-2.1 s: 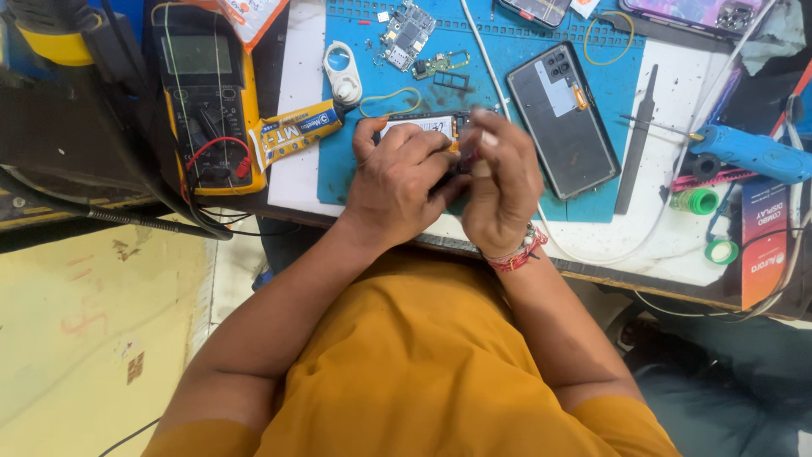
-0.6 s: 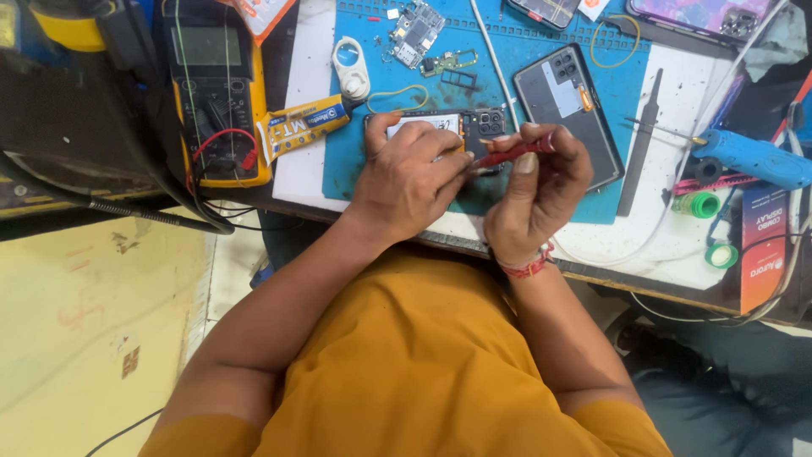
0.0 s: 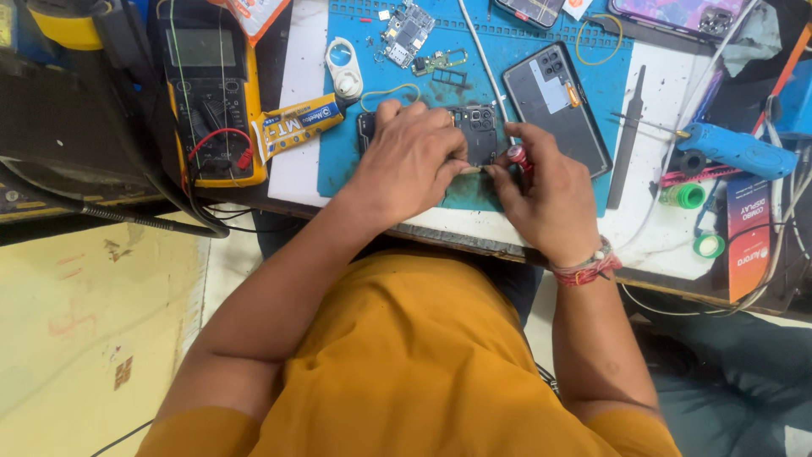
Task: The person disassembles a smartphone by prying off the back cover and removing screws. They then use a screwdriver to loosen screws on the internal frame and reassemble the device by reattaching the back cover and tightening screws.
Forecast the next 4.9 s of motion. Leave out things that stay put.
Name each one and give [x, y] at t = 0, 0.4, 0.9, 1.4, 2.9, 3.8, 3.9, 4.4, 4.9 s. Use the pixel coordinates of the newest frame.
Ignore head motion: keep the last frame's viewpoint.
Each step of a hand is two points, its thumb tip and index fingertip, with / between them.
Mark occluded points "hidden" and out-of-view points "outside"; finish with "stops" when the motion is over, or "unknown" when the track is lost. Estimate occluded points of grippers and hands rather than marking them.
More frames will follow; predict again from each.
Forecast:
opened black smartphone: [429, 135] [431, 134] [433, 132] [437, 136] [486, 140] [482, 149] stops
red precision screwdriver: [519, 159] [501, 158] [598, 100] [505, 94] [541, 145] [550, 160] [554, 162] [553, 166] [553, 172]
black motherboard cover with copper patch: [477, 133] [477, 133] [477, 133] [477, 133] [523, 137] [528, 144] [531, 145] [520, 140] [534, 140]
left hand: [466, 168]/[455, 163] [466, 165]/[453, 159] [470, 163]/[456, 157] [461, 153]/[452, 146] [482, 169]/[510, 100] [475, 162]/[490, 140] stops
right hand: [492, 168]/[509, 125] [491, 165]/[498, 155] [565, 95]/[578, 100] [497, 116]/[505, 73] [511, 152]/[543, 115] [520, 158]/[545, 140] [520, 155]/[546, 138] [516, 156]/[543, 142] [520, 156]/[547, 145]

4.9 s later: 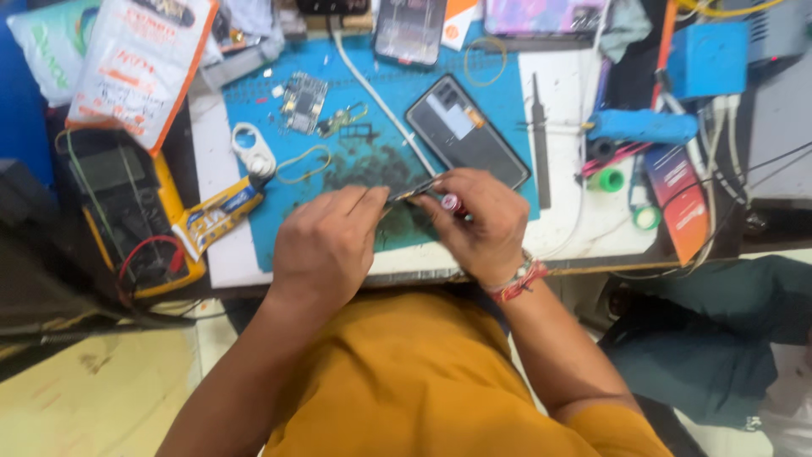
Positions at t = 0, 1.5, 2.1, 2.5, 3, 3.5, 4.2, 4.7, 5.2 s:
opened black smartphone: [383, 203] [364, 202] [383, 240] [396, 249] [403, 252] [399, 256] [402, 257] [405, 262] [408, 268]
red precision screwdriver: [455, 207] [510, 198] [481, 239] [469, 229] [475, 231] [467, 232] [479, 246] [478, 301] [476, 336]
black motherboard cover with copper patch: [416, 190] [450, 148] stops
left hand: [378, 215]/[387, 192] [351, 205]/[361, 190] [370, 252]/[373, 222] [387, 270]/[379, 224] [398, 279]/[384, 235] [396, 272]/[373, 252] [402, 274]/[383, 233] [398, 286]/[380, 258] [399, 291]/[381, 263]
right hand: [422, 198]/[440, 185] [500, 182]/[499, 177] [437, 231]/[434, 214] [419, 234]/[424, 202] [419, 235]/[427, 204] [412, 237]/[420, 199] [431, 247]/[438, 206] [410, 273]/[438, 264] [415, 282]/[435, 288]

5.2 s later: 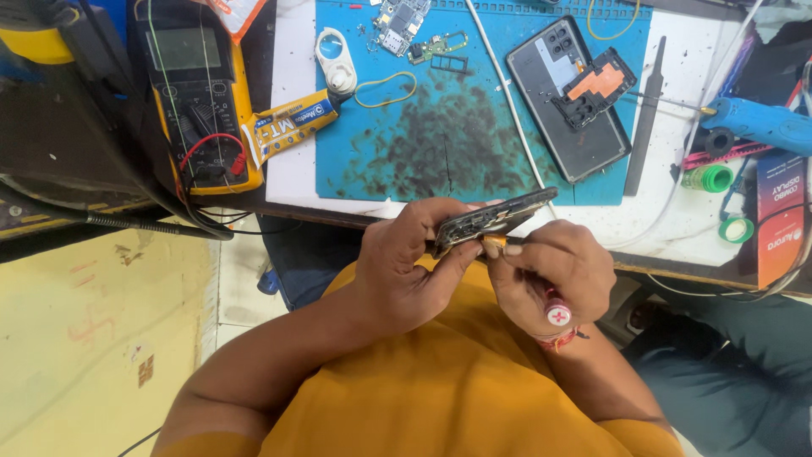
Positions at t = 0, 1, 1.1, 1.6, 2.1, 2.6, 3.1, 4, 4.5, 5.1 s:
opened black smartphone: [492, 221] [500, 242] [500, 242] [503, 245] [507, 249] [490, 236] [485, 238] [467, 244] [462, 235] [460, 251]
red precision screwdriver: [552, 305] [553, 321] [553, 321] [568, 312] [576, 310] [582, 274] [594, 232] [519, 216] [536, 189] [501, 206]
left hand: [477, 244]/[469, 209] [479, 259]/[471, 232] [480, 259]/[472, 233] [477, 263]/[472, 235] [475, 264]/[471, 237] [478, 255]/[466, 225] [461, 251]/[484, 222] [464, 249]/[485, 213] [451, 235]/[469, 210] [457, 249]/[480, 215]
right hand: [492, 239]/[518, 247] [500, 251]/[523, 261] [498, 251]/[524, 261] [497, 248]/[528, 250] [499, 247]/[526, 253] [498, 243]/[548, 230] [501, 238]/[543, 190] [487, 214]/[495, 160] [493, 201]/[498, 160] [479, 226]/[487, 175]

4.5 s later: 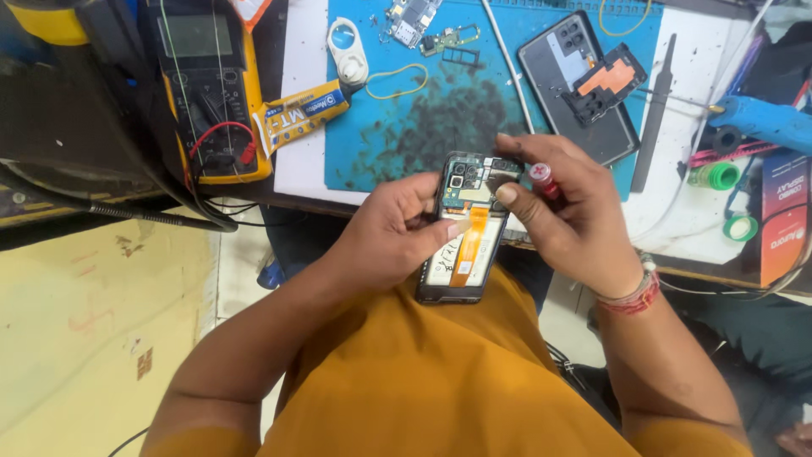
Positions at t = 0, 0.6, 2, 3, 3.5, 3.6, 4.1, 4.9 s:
opened black smartphone: [467, 228] [465, 245] [494, 260] [447, 253] [421, 163] [425, 185] [430, 216] [425, 210]
red precision screwdriver: [544, 182] [509, 197] [574, 234] [536, 232] [782, 84] stops
left hand: [456, 229]/[474, 204] [461, 243]/[485, 209] [454, 228]/[467, 217] [467, 257]/[489, 199] [399, 167]/[409, 167] [405, 174]/[415, 183] [425, 208]/[434, 187] [419, 207]/[428, 185]
right hand: [499, 195]/[504, 153] [484, 220]/[493, 168] [531, 250]/[507, 234] [504, 243]/[479, 229] [611, 196]/[646, 172] [558, 254]/[567, 249] [654, 282]/[652, 280] [646, 249]/[650, 241]

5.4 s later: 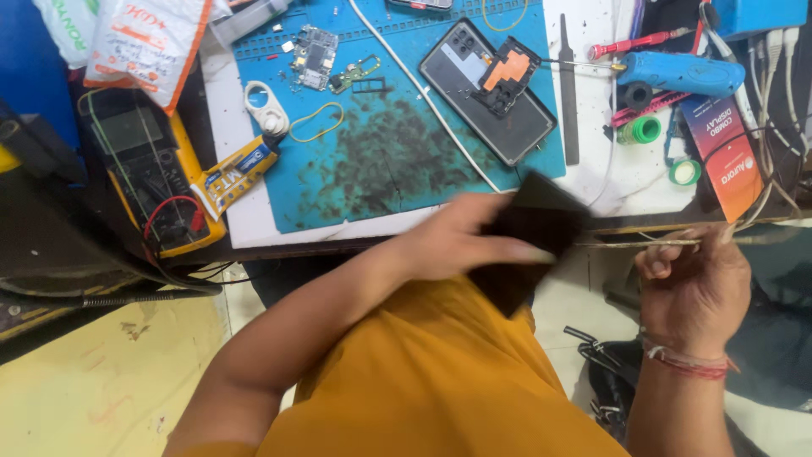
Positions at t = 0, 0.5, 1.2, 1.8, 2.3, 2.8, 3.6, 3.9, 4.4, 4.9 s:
opened black smartphone: [528, 244] [522, 230] [478, 202] [384, 182] [332, 165] [326, 162] [410, 249] [416, 244] [419, 243] [427, 240]
beige charging cable: [660, 242] [644, 224] [619, 194] [628, 205] [400, 297] [412, 238] [524, 341] [528, 344] hidden hidden
left hand: [526, 259]/[544, 233] [512, 232]/[538, 204] [466, 192]/[483, 168] [356, 164]/[379, 148] [298, 159]/[312, 137] [311, 167]/[309, 143] [382, 255]/[371, 248] [379, 247]/[386, 243] [377, 261]/[375, 240] [373, 252]/[383, 232]
right hand: [732, 239]/[693, 251] [634, 229]/[650, 210] [486, 298]/[474, 258] [648, 267]/[649, 247] [410, 253]/[420, 245] [410, 244]/[425, 246] [462, 249]/[445, 223] [459, 249]/[445, 224] [466, 250]/[497, 202] [486, 245]/[480, 219]

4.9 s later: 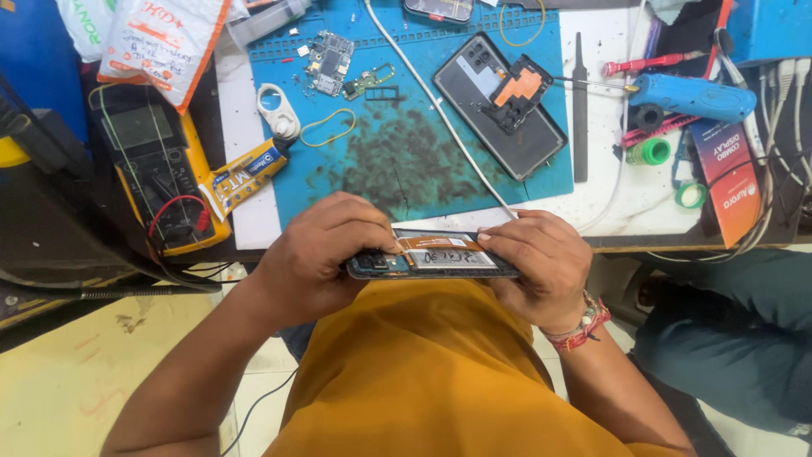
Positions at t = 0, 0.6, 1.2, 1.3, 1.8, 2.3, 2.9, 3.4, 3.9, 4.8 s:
opened black smartphone: [434, 255] [441, 215] [448, 194] [446, 193] [449, 189] [451, 190] [431, 188] [431, 215] [432, 218] [360, 299]
left hand: [379, 265]/[391, 247] [404, 216]/[395, 201] [413, 198]/[410, 179] [413, 197]/[410, 179] [415, 192]/[410, 172] [418, 195]/[409, 177] [409, 186]/[414, 169] [425, 194]/[432, 180] [429, 199]/[433, 181] [310, 270]/[344, 255]
right hand: [491, 262]/[487, 237] [476, 234]/[496, 220] [480, 211]/[500, 196] [480, 209]/[500, 195] [483, 208]/[501, 196] [483, 206]/[504, 195] [467, 238]/[472, 225] [439, 263]/[451, 252] [441, 267]/[447, 249] [247, 141]/[252, 77]

